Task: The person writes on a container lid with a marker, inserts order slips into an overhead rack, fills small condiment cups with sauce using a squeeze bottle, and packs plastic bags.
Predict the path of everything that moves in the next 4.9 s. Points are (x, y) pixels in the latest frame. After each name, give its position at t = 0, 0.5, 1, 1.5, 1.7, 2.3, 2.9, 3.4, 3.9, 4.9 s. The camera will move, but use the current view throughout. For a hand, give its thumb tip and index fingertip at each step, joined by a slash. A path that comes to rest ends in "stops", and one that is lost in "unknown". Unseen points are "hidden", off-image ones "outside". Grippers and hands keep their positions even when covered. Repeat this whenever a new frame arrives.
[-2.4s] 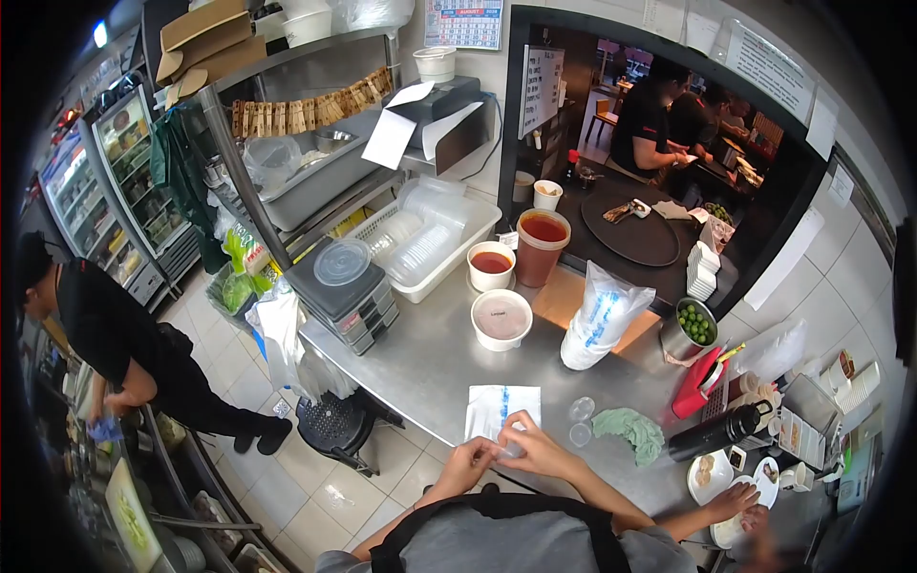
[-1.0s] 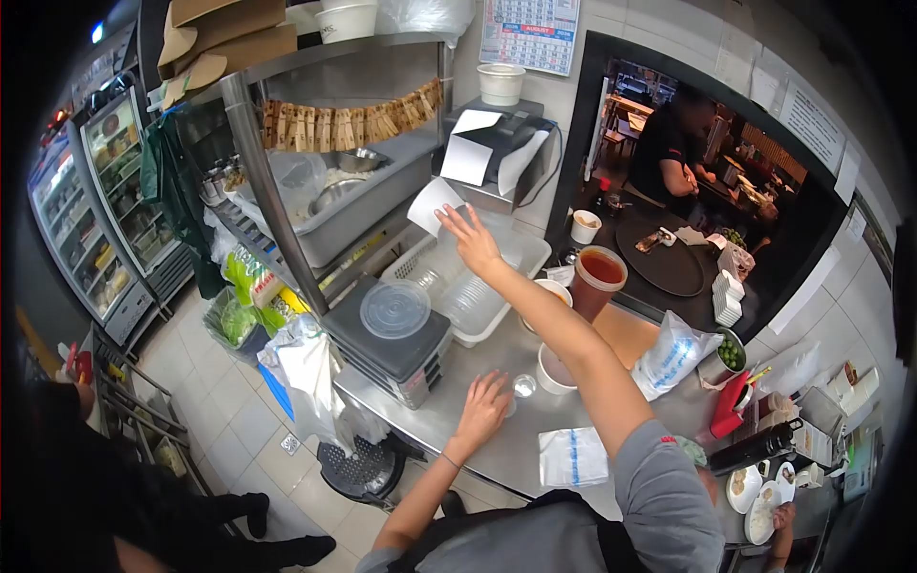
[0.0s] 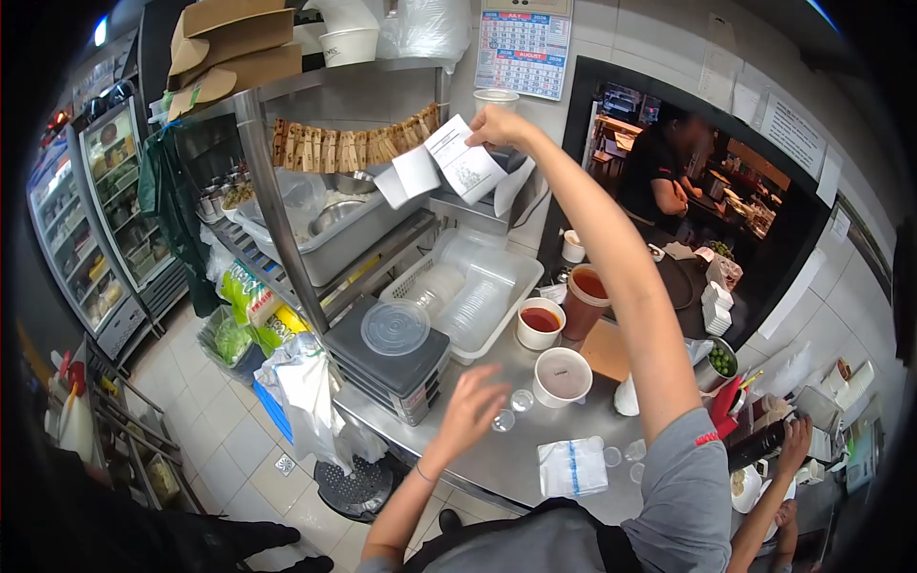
white printed order slip: (464, 158) (554, 213) (676, 289) (842, 229) (847, 238) (842, 227) hidden hidden hidden hidden
white printed order slip: (464, 258) (487, 282) (601, 200) (673, 265) (698, 291) (753, 362) outside outside hidden hidden
white printed order slip: (407, 176) (477, 221) (588, 218) (660, 254) (664, 277) (659, 343) (583, 453) outside outside hidden
left hand: (500, 395)/(506, 382) (518, 225)/(532, 206) (605, 213)/(608, 199) (695, 249)/(700, 238) (695, 277)/(690, 268) (686, 347)/(673, 325) (591, 498)/(597, 472) outside unknown
right hand: (467, 142)/(469, 138) (577, 211)/(571, 209) (714, 273)/(713, 262) (853, 240)/(852, 230) (858, 247)/(857, 243) (845, 226)/(857, 220) (639, 467)/(598, 476) outside outside unknown

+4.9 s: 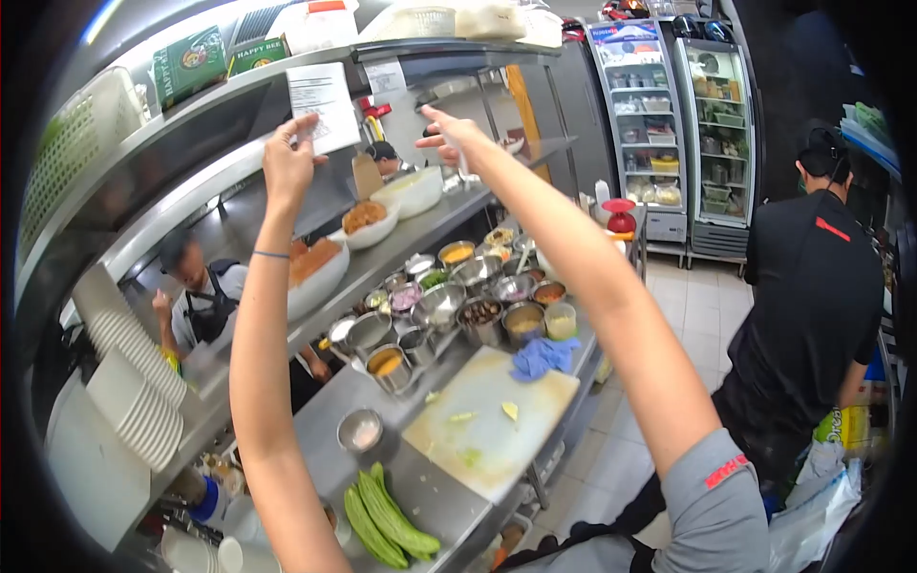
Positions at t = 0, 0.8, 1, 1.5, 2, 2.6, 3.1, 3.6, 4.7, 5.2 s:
white printed order slip: (324, 107) (383, 98) (391, 88) (387, 86) (380, 92) (389, 87) hidden hidden hidden hidden
white printed order slip: hidden (427, 82) (439, 81) (428, 101) (421, 78) (428, 61) hidden hidden hidden hidden
left hand: (308, 132)/(317, 110) (374, 120)/(376, 98) (387, 109)/(389, 87) (398, 103)/(399, 93) (371, 108)/(377, 81) (384, 105)/(388, 81) unknown
right hand: (425, 103)/(427, 125) (423, 66)/(428, 76) (431, 47)/(449, 51) (422, 69)/(423, 63) (403, 99)/(409, 82) (436, 82)/(436, 72) unknown

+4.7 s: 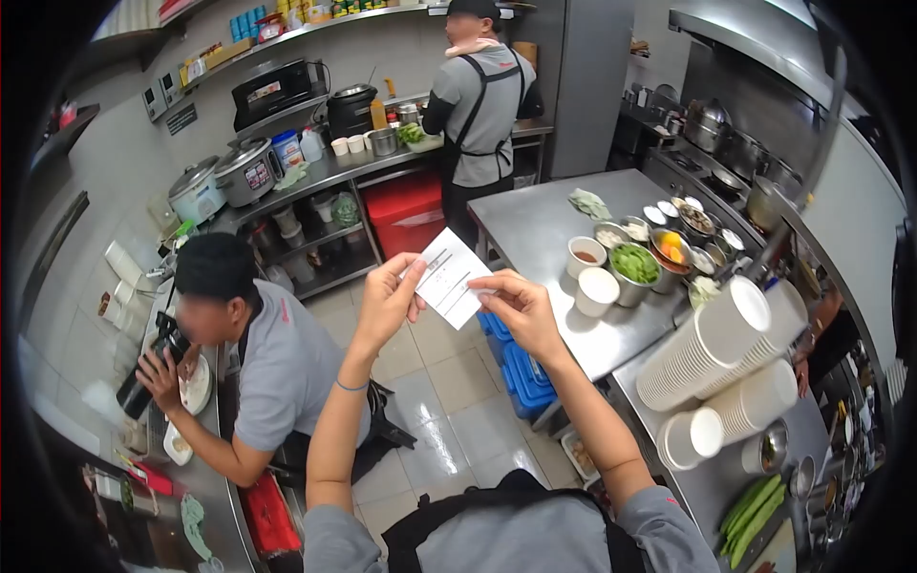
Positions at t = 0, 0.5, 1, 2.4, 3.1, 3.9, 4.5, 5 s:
white printed order slip: (450, 276) (396, 198) (355, 97) (446, 11) hidden hidden hidden hidden
left hand: (425, 260)/(435, 265) (385, 213)/(390, 212) (341, 245)/(335, 244) (338, 158)/(329, 159) (340, 171)/(329, 175) (373, 252)/(367, 267) (473, 418)/(465, 435) outside
right hand: (487, 293)/(474, 281) (417, 191)/(405, 186) (366, 103)/(362, 101) (429, 138)/(424, 143) (330, 79)/(322, 80) (395, 225)/(388, 234) (493, 355)/(494, 366) (563, 553)/(553, 561)

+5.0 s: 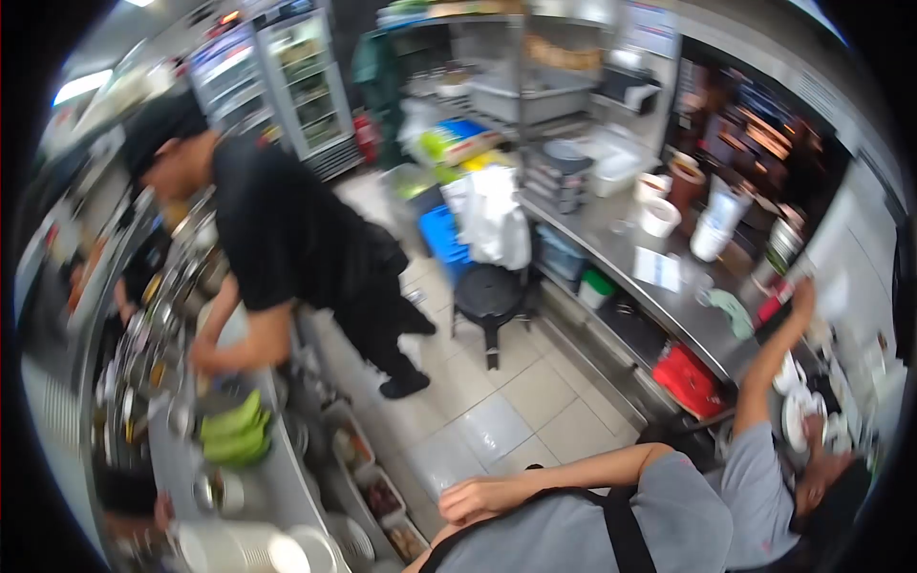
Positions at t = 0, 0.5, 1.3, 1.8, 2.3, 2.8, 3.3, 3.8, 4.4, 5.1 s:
white printed order slip: hidden (617, 55) (617, 52) (638, 53) (743, 111) (755, 164) (741, 205) stops
small clear lidded condiment cup: hidden (624, 226) (624, 226) (624, 226) (624, 226) (624, 226) (624, 226) (624, 226) (629, 217) (695, 237)
right hand: (460, 523)/(468, 514) (500, 344)/(507, 341) (625, 64)/(627, 63) (653, 66)/(646, 55) (751, 130)/(745, 103) (758, 180)/(758, 174) (745, 206)/(751, 205) (794, 154)/(802, 153) (803, 238)/(805, 236) (804, 328)/(810, 328)

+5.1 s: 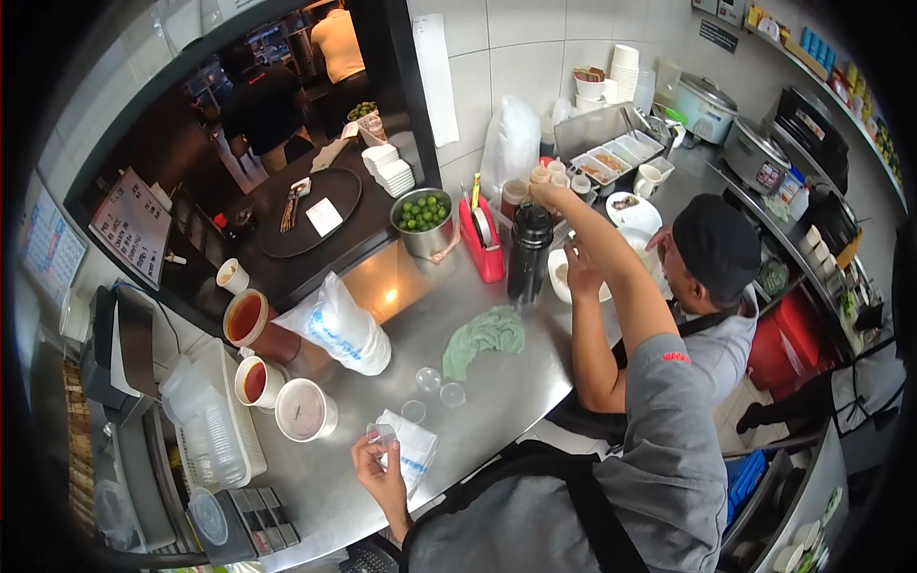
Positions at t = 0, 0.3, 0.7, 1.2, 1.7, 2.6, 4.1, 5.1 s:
small clear lidded condiment cup: (380, 437) (395, 437) (396, 411) (379, 391) (380, 398) (371, 376) (383, 425) (435, 417)
squeeze bottle of brown sauce: (540, 180) (554, 193) (526, 70) (431, 320) (424, 321) (430, 339) (544, 181) (516, 194)
left hand: (394, 442)/(386, 448) (414, 431)/(399, 431) (420, 409)/(376, 376) (393, 399)/(366, 377) (395, 402)/(367, 384) (397, 387)/(367, 357) (398, 435)/(368, 410) (386, 421)/(403, 414)
right hand: (535, 209)/(535, 195) (540, 201)/(537, 179) (510, 78)/(519, 35) (420, 351)/(388, 343) (405, 352)/(382, 350) (435, 377)/(412, 317) (537, 180)/(541, 171) (447, 399)/(446, 409)

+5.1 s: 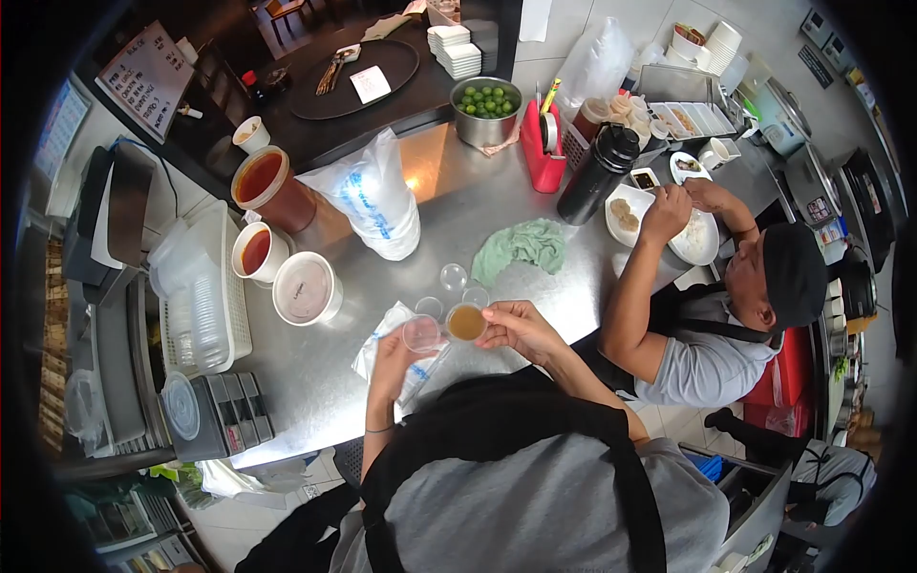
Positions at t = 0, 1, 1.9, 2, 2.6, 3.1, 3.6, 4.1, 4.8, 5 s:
small clear lidded condiment cup: (428, 308) (428, 308) (428, 308) (428, 308) (383, 295) (381, 298) (374, 316) (366, 358) (408, 376) (411, 365)
squeeze bottle of orange-yellow sauce: hidden hidden hidden hidden hidden (648, 105) outside (515, 201) (494, 241) (506, 235)
left hand: (407, 319)/(425, 313) (460, 325)/(462, 333) (407, 330)/(403, 298) (406, 329)/(403, 299) (390, 303)/(374, 281) (382, 309)/(381, 286) (381, 331)/(383, 302) (365, 378)/(366, 345) (403, 402)/(387, 355) (418, 394)/(401, 335)
right hand: (486, 308)/(480, 319) (468, 328)/(462, 324) (480, 328)/(480, 304) (485, 306)/(486, 279) (638, 103)/(642, 99) (639, 93)/(647, 87) unknown

